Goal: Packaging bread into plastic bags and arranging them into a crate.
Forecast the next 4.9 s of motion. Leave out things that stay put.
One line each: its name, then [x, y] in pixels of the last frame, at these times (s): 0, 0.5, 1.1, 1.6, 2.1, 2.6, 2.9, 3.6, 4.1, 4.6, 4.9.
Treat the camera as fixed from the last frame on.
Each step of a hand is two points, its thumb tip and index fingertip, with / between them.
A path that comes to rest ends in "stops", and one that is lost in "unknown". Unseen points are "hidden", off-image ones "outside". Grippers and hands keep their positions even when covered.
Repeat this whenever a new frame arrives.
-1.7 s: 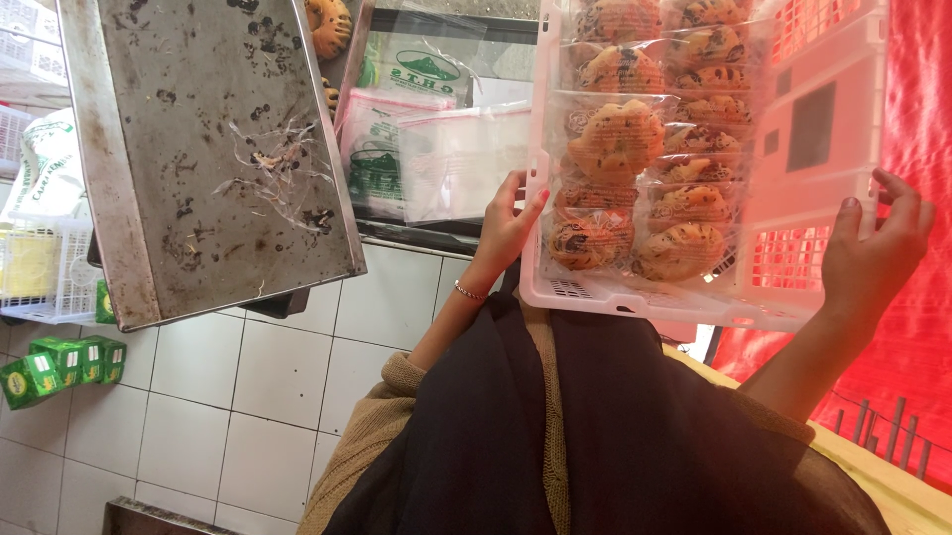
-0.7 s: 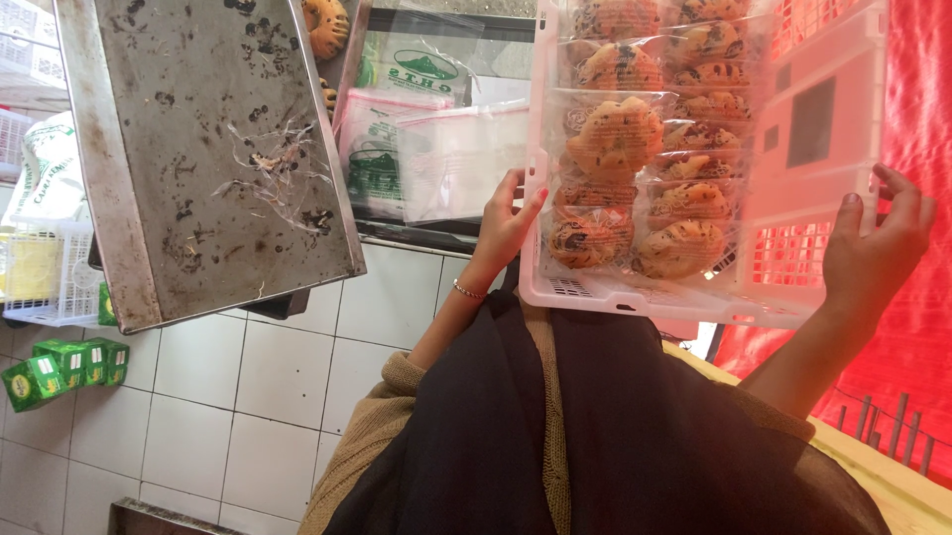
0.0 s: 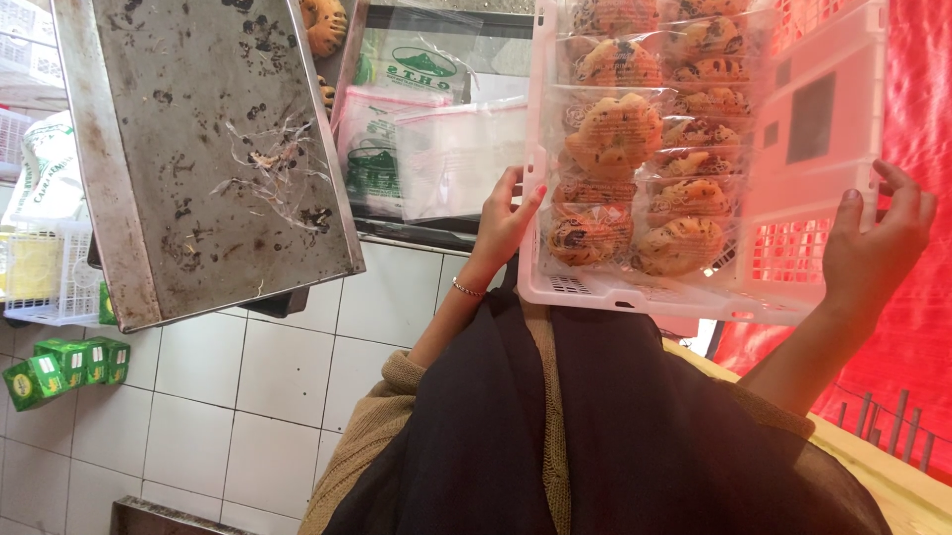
left hand: [542, 188]/[537, 170] [542, 188]/[538, 171] [541, 189]/[538, 172] [542, 189]/[538, 172] [543, 189]/[538, 172] [543, 190]/[538, 173] [542, 191]/[537, 175] [537, 191]/[534, 179] [533, 196]/[529, 177] [533, 202]/[528, 181] [533, 204]/[525, 180]
right hand: [855, 208]/[874, 178] [855, 205]/[873, 177] [853, 204]/[873, 175] [853, 209]/[872, 179] [854, 206]/[874, 174] [855, 208]/[874, 179] [853, 209]/[872, 182] [841, 216]/[863, 185] [837, 214]/[858, 184] [847, 204]/[861, 204] [852, 202]/[852, 204]

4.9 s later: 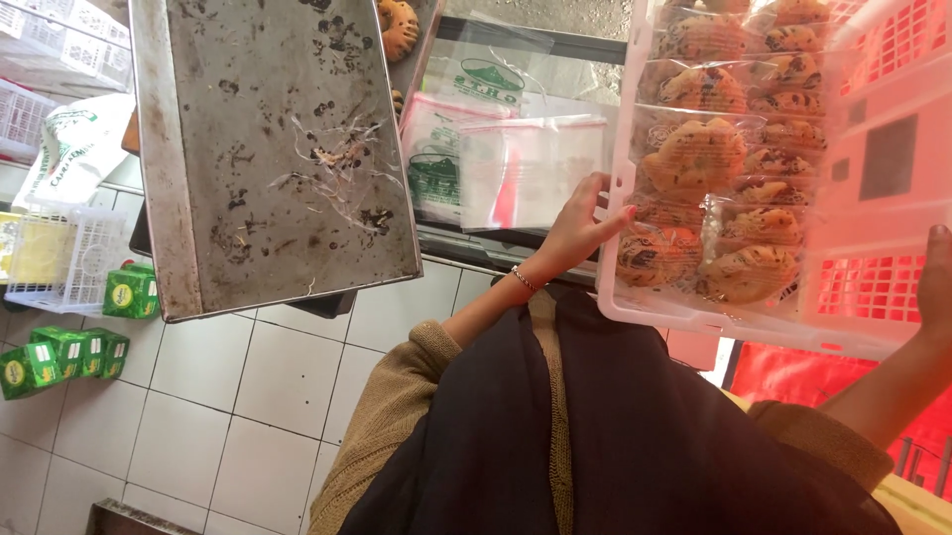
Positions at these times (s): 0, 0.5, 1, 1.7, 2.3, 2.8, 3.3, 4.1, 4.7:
right hand: [938, 231]/[932, 233] [943, 231]/[939, 236] [931, 242]/[945, 242] [923, 248]/outside [926, 252]/[949, 240] [925, 252]/[932, 259] [930, 247]/[930, 252] [927, 250]/[932, 258] [926, 246]/[929, 262]

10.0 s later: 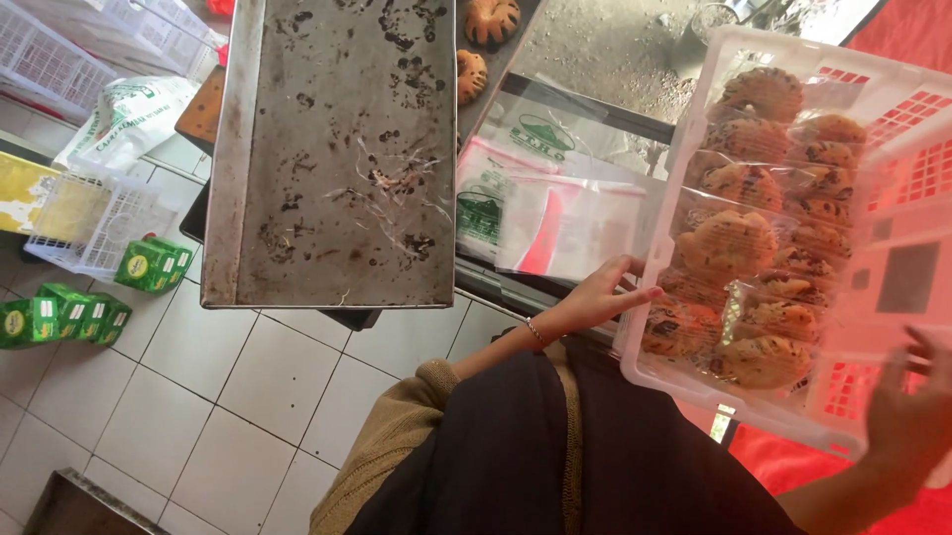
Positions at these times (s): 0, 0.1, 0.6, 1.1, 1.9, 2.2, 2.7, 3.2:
left hand: [656, 293]/[647, 269] [655, 294]/[647, 270] [647, 293]/[646, 266] [636, 293]/[642, 264] [614, 297]/[625, 282] [568, 269]/[584, 266] [506, 241]/[507, 222] [509, 248]/[501, 222]
right hand: [912, 355]/[914, 347] [824, 329]/[824, 320] [635, 292]/[646, 243] [616, 278]/[621, 247] [608, 280]/[611, 258] [546, 309]/[540, 286] [522, 259]/[520, 250] [525, 249]/[546, 219]

